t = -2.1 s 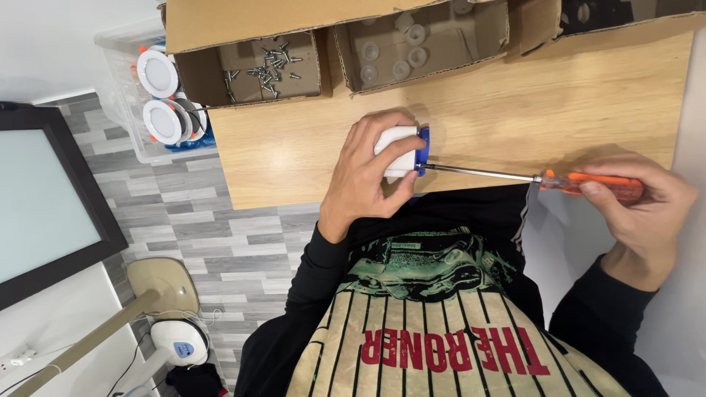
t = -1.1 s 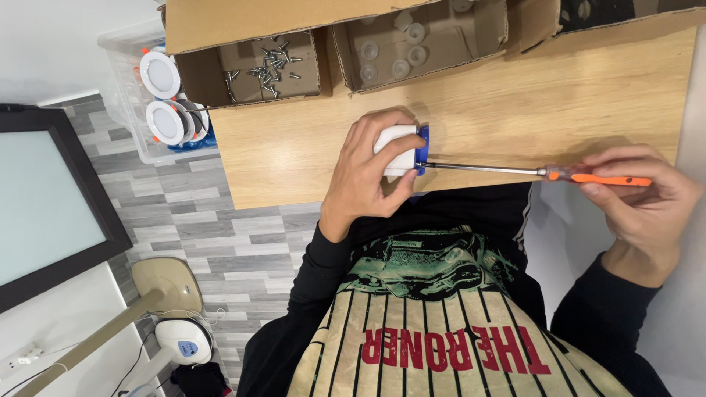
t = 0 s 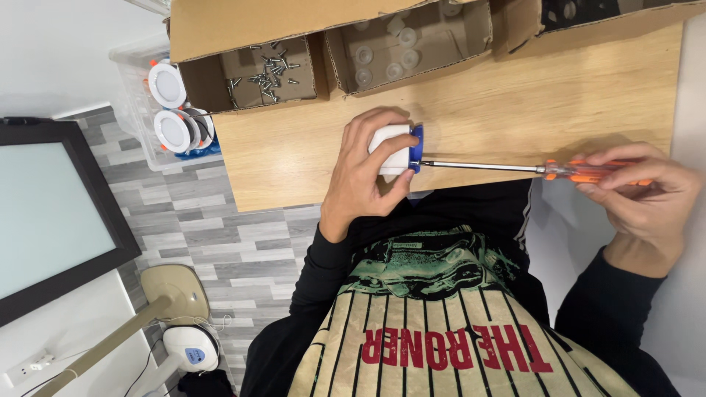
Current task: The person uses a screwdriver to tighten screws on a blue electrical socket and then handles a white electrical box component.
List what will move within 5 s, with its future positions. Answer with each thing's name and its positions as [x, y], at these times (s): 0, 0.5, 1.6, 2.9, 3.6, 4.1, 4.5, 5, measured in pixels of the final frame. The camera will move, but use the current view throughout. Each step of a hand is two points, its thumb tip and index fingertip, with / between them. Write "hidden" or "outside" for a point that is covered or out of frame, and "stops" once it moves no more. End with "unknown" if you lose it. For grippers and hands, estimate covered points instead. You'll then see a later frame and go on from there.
orange-handled screwdriver: [541, 169] [552, 169] [565, 157] [551, 162] [541, 167] [536, 169] stops
left hand: [414, 167]/[415, 143] [432, 168]/[431, 160] [412, 175]/[399, 119] [422, 168]/[409, 158] [420, 170]/[418, 153] stops
right hand: [579, 191]/[600, 184] [590, 192]/[620, 187] [630, 174]/[643, 152] [618, 174]/[627, 157] [606, 173]/[609, 153] [582, 181]/[585, 156] [593, 196]/[584, 154] [577, 183]/[590, 167]

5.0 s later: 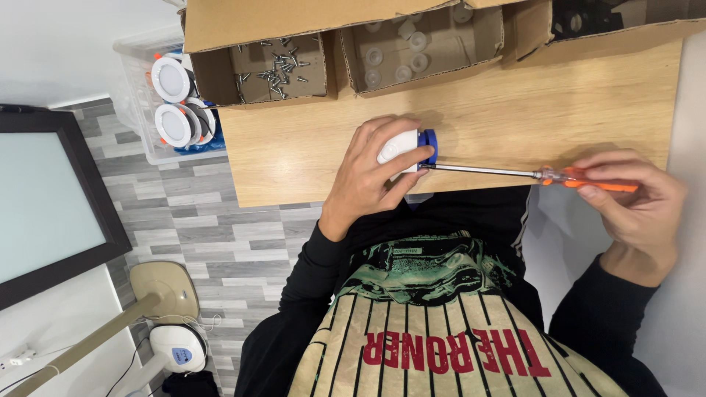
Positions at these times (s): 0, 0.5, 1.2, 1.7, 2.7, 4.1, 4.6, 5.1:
right hand: [578, 189]/[591, 174] [581, 178]/[577, 168] [581, 172]/[573, 165] [602, 185]/[590, 152] [578, 178]/[578, 168] [608, 173]/[581, 159] [570, 190]/[593, 173] [577, 190]/[583, 177]

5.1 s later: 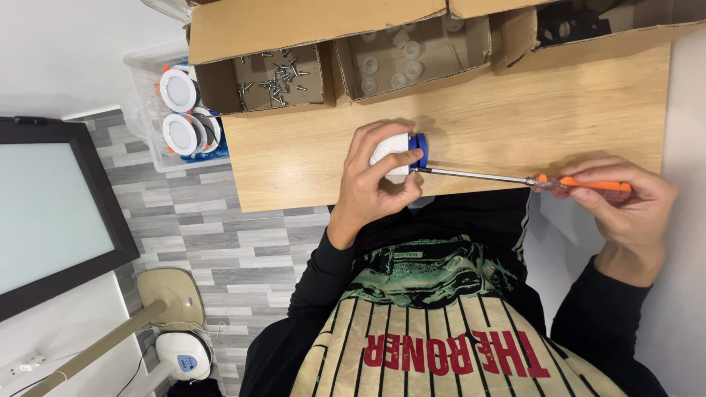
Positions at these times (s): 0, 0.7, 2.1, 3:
orange-handled screwdriver: [529, 181] [546, 189] [554, 167] [532, 171]
left hand: [414, 165]/[419, 157] [422, 175]/[422, 173] [428, 182]/[406, 140] [419, 171]/[413, 156]
right hand: [571, 192]/[577, 178] [591, 208]/[605, 192] [635, 171]/[631, 163] [607, 178]/[608, 165]

